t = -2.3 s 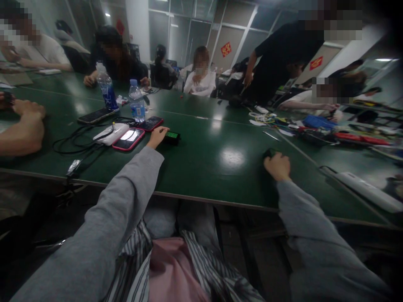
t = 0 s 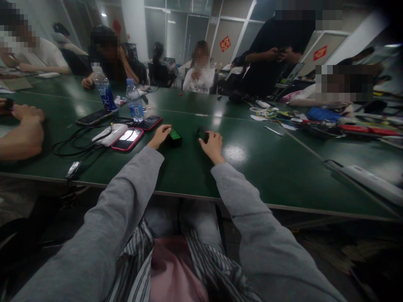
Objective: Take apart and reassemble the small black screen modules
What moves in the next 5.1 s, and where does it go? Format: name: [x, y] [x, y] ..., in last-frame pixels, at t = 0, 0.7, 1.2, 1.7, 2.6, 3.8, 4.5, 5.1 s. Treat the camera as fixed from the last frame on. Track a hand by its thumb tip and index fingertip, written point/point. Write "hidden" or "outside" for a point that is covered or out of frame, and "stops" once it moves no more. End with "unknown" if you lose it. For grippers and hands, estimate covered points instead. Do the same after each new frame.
black module casing: [203, 134] [197, 131] [213, 119] [216, 125] [222, 135] stops
black module casing: [175, 140] [175, 140] [175, 140] [175, 140] [175, 140] [174, 134] [196, 132] [188, 132]
left hand: [170, 129]/[172, 126] [171, 129]/[173, 127] [171, 130]/[173, 127] [170, 130]/[173, 128] [174, 130]/[173, 128] [166, 128]/[169, 126] [181, 139]/[172, 125] [180, 142]/[179, 125]
right hand: [202, 140]/[208, 133] [193, 142]/[197, 130] [211, 130]/[215, 119] [204, 132]/[208, 120] [172, 144]/[177, 133] [178, 141]/[178, 129] [195, 135]/[200, 126] [188, 138]/[188, 131]

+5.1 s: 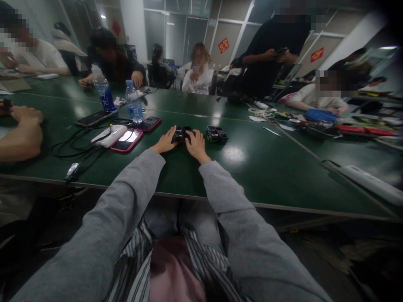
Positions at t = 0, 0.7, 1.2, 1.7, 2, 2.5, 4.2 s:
black module casing: [222, 136] [222, 136] [222, 136] [222, 136] [215, 133] [217, 139] [327, 182]
right hand: [188, 139]/[187, 132] [196, 131]/[202, 124] [198, 134]/[201, 135] [199, 132]/[198, 135] [215, 136]/[217, 129] [229, 132]/[229, 131] [320, 174]/[364, 160]

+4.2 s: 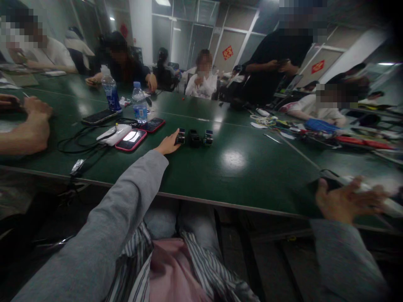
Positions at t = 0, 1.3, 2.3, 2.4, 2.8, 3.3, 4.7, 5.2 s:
black module casing: [324, 190] [328, 191] [328, 191] [328, 191] [328, 191] [328, 191] [328, 191] [288, 169]
left hand: [179, 144]/[179, 128] [179, 143]/[177, 138] stops
right hand: [317, 181]/[360, 170] [213, 140]/[215, 140] [208, 141]/[212, 137] [207, 143]/[211, 138] [214, 139]/[213, 141] [207, 143]/[213, 137] unknown

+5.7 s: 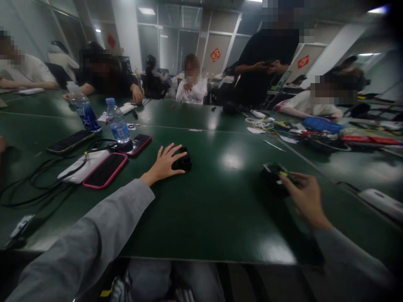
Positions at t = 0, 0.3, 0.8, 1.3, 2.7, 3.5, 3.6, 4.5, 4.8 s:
green circuit board with screen: [278, 173] [209, 152] [208, 146] [207, 152] [203, 152] stops
black module casing: [275, 180] [206, 157] [206, 153] [205, 156] [201, 155] stops
left hand: [183, 172]/[185, 153] [184, 169]/[189, 153] [183, 168]/[188, 152] [184, 168]/[188, 152] [186, 170]/[185, 145] [183, 167]/[177, 141] stops
right hand: [277, 174]/[291, 175] [209, 153]/[214, 150] [209, 151]/[213, 148] [204, 155]/[209, 151] [202, 158]/[202, 150] stops

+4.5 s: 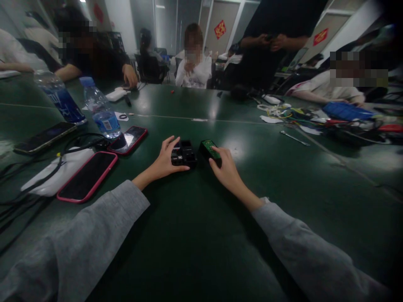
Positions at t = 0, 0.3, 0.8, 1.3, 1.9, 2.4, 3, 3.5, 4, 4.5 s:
black module casing: [188, 154] [188, 154] [188, 154] [185, 154] [190, 159] [196, 161] [191, 164] [261, 182] outside outside
left hand: [188, 171]/[181, 138] [188, 172]/[181, 138] [189, 172]/[181, 137] [172, 142]/[174, 137] [172, 142]/[175, 139] [172, 143]/[175, 139] [172, 143]/[175, 139] [170, 142]/[175, 140] stops
right hand: [211, 159]/[211, 147] [210, 160]/[210, 147] [211, 158]/[214, 143] [192, 176]/[184, 156] [200, 167]/[195, 156] [195, 171]/[199, 155] [195, 174]/[197, 156] unknown

